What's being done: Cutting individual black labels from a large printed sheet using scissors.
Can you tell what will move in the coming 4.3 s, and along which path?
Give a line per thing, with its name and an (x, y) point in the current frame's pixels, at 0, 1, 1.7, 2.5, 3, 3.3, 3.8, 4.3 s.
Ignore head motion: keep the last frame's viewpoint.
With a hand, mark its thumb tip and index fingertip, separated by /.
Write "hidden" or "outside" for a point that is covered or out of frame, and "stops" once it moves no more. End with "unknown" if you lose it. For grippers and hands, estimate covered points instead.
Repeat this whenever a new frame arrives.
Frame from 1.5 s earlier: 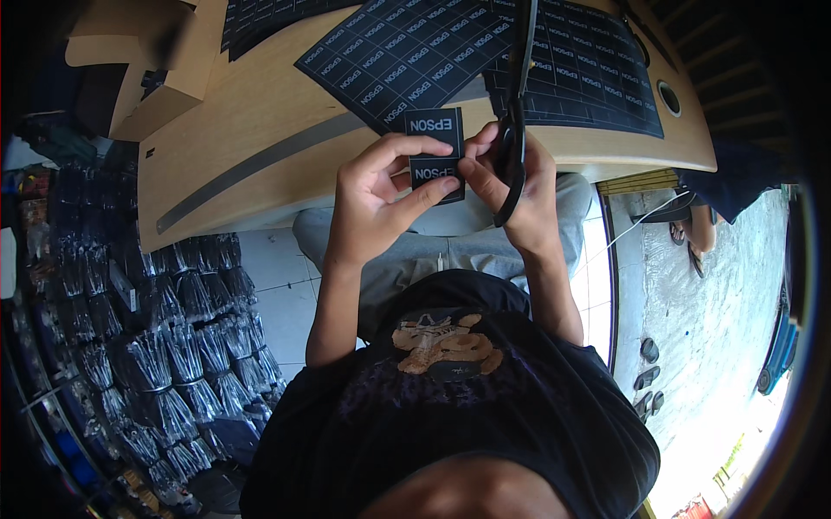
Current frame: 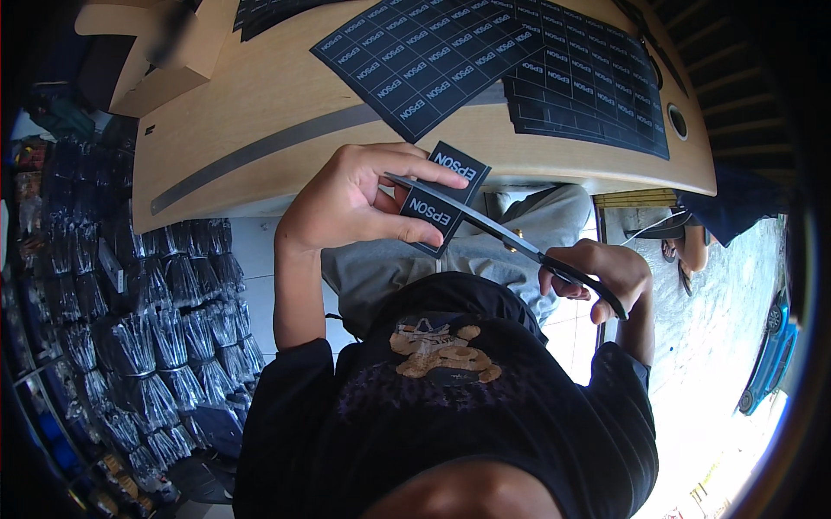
large black-handled scissors: (519, 244) (517, 245) (514, 246) (512, 248) (513, 248) (515, 238) (527, 244) (547, 209)
small black two-label EPSON piece: (441, 199) (441, 203) (438, 205) (438, 208) (439, 206) (388, 154) (172, 10) hidden
left hand: (431, 241)/(460, 181) (430, 251)/(457, 188) (431, 254)/(457, 182) (428, 255)/(456, 184) (430, 257)/(456, 179) (389, 198)/(399, 127) (174, 6)/(161, 4) (401, 69)/(388, 22)
right hand: (601, 333)/(553, 290) (595, 327)/(553, 290) (584, 318)/(554, 293) (582, 317)/(558, 300) (573, 314)/(560, 300) (568, 304)/(558, 290) (555, 302)/(551, 294) (578, 308)/(545, 279)

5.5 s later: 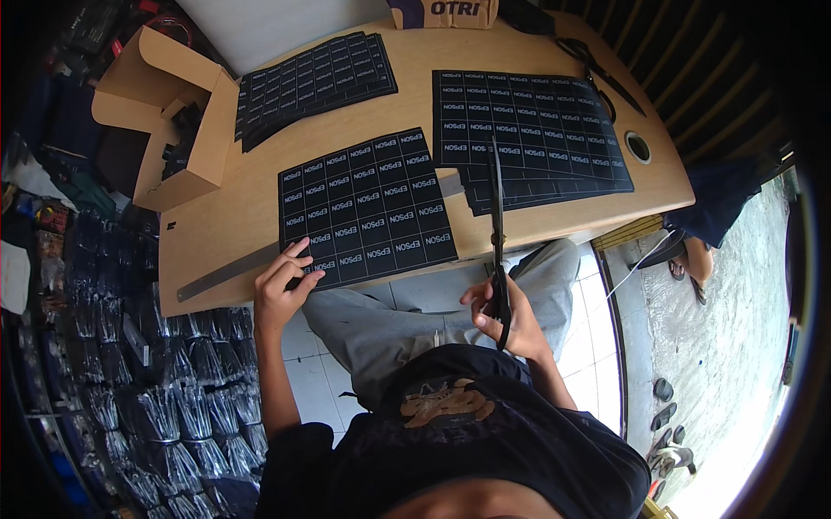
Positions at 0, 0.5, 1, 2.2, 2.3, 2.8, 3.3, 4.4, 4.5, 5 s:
large black-handled scissors: (499, 247) (517, 231) (530, 238) (531, 338) (520, 346) (499, 348) (485, 343) (478, 335) stops
black EPSON label sheet: (364, 208) (373, 219) (391, 223) (376, 229) (377, 224) (381, 236) (380, 236) (385, 244) stops
left hand: (320, 271)/(303, 280) (354, 302)/(344, 314) (415, 277)/(428, 293) (424, 281)/(435, 281) (424, 278)/(437, 277) (436, 277)/(433, 267) (445, 283)/(439, 275) (453, 296)/(448, 286) stops
right hand: (472, 322)/(488, 300) (459, 271)/(478, 271) (477, 284)/(495, 283) (525, 402)/(536, 379) (525, 409)/(531, 387) (508, 407)/(505, 384) (500, 407)/(489, 385) (491, 402)/(481, 377) (491, 402)/(482, 376) (486, 390)/(482, 379)

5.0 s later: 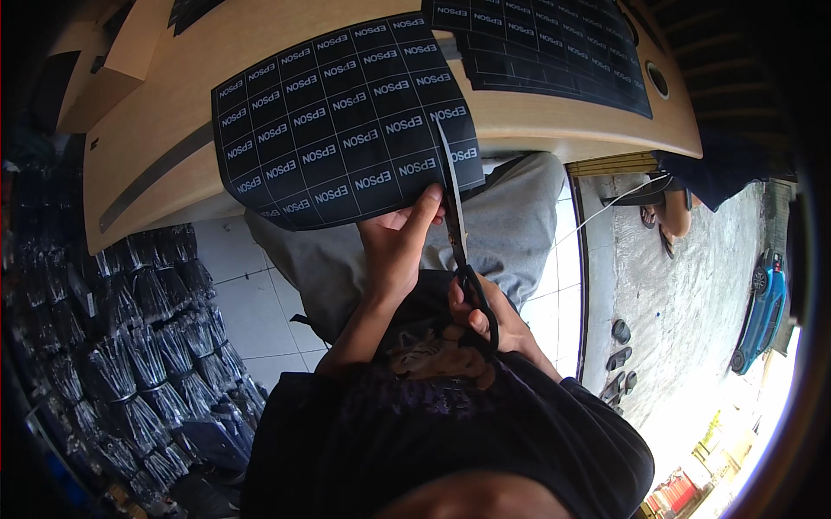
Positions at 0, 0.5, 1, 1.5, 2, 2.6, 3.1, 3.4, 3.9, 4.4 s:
large black-handled scissors: (458, 244) (457, 243) (455, 244) (454, 242) (456, 236) (454, 228) stops
right hand: (476, 321)/(462, 303) (470, 313)/(460, 306) (463, 311)/(457, 308) (457, 306)/(455, 307) (473, 312)/(453, 298) (470, 302)/(450, 293) (460, 295)/(449, 293) stops

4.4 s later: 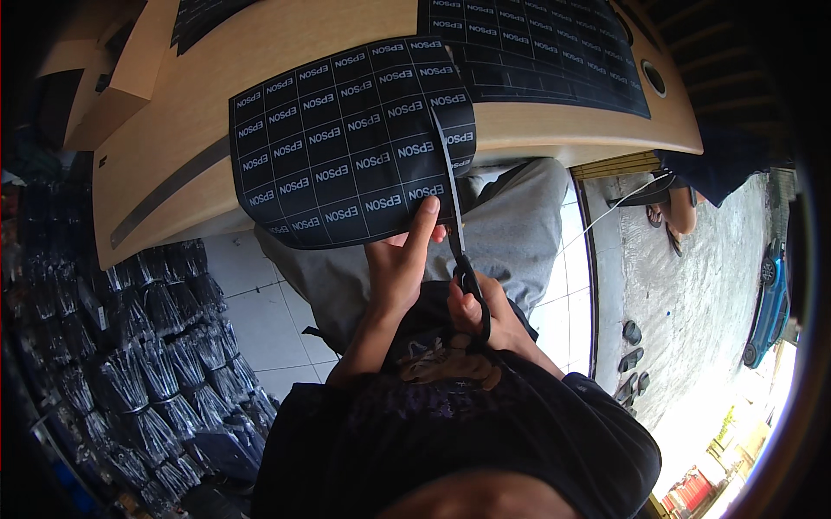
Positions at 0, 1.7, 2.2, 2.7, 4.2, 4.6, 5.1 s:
large black-handled scissors: (458, 234) (452, 210) (451, 210) (453, 194) (450, 191) (457, 182) (453, 182)
black EPSON label sheet: (353, 143) (355, 148) (352, 147) (355, 159) (353, 158) (356, 172) (355, 172)
left hand: (431, 204)/(424, 192) (432, 226)/(427, 217) (432, 227)/(427, 218) (431, 248)/(424, 239) (428, 255)/(420, 238) (426, 266)/(411, 238) (424, 271)/(410, 241)
right hand: (465, 298)/(458, 302) (448, 280)/(440, 284) (447, 278)/(437, 281) (459, 276)/(430, 267) (449, 262)/(424, 260) (461, 258)/(423, 234) (449, 250)/(418, 234)

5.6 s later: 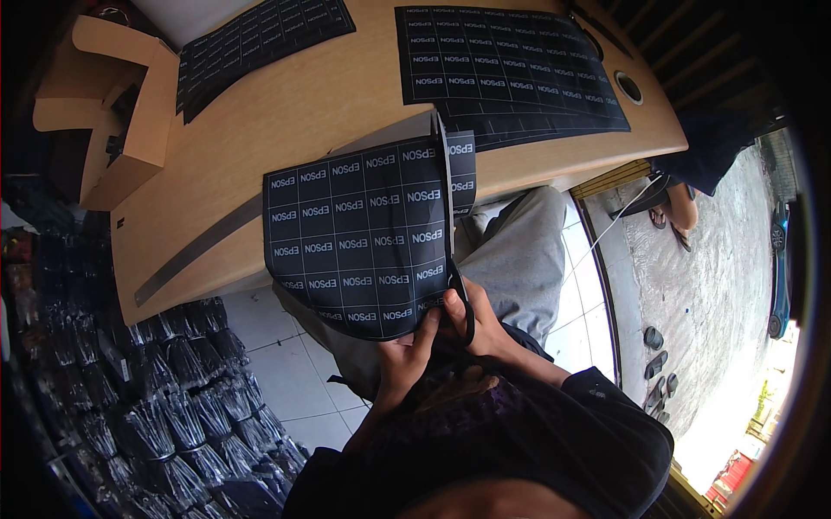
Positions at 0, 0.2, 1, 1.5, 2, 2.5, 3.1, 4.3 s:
large black-handled scissors: (451, 234) (450, 236) (444, 236) (443, 230) (453, 238) (487, 233) (600, 107) (519, 245)
black EPSON label sheet: (360, 237) (359, 231) (363, 233) (368, 227) (361, 188) (322, 97) stops
strip of black EPSON labels: hidden hidden hidden (461, 179) (453, 146) outside (453, 147) (364, 192)
left hand: (435, 314)/(421, 292) (418, 341)/(414, 322) (407, 175)/(440, 160) (409, 169)/(443, 160) (380, 108)/(412, 98) outside (426, 180)/(453, 135) (379, 242)/(366, 159)
right hand: (447, 291)/(426, 287) (449, 291)/(427, 280) (441, 284)/(424, 269) (440, 284)/(423, 273) (455, 295)/(449, 301) (480, 297)/(473, 296) (515, 245)/(524, 177) (569, 355)/(544, 288)

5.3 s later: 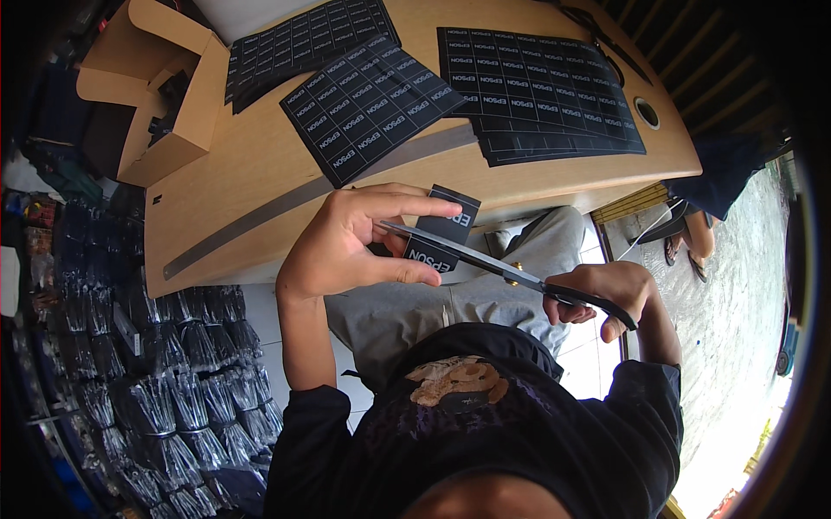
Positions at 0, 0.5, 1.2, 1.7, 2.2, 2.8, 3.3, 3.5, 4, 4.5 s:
large black-handled scissors: (515, 275) (511, 275) (508, 278) (508, 279) (507, 281) (505, 282) (504, 284) (503, 284) (524, 273) (536, 266)
strip of black EPSON labels: (436, 241) (435, 245) (435, 250) (433, 252) (431, 259) (432, 255) (430, 260) (415, 287) (372, 275) (200, 124)
single black EPSON label: hidden hidden hidden hidden hidden hidden hidden hidden (380, 165) (162, 92)
left hand: (432, 284)/(451, 207) (432, 289)/(450, 208) (429, 295)/(450, 214) (428, 295)/(449, 215) (430, 298)/(452, 221) (427, 297)/(449, 214) (428, 295)/(450, 213) (427, 294)/(448, 213) (378, 227)/(379, 157) (179, 95)/(164, 82)
right hand: (613, 350)/(555, 322) (610, 353)/(554, 323) (608, 354)/(553, 326) (602, 338)/(561, 326) (598, 333)/(571, 326) (587, 338)/(572, 333) (581, 339)/(569, 334) (578, 340)/(569, 334) (581, 330)/(577, 327) (581, 317)/(569, 323)

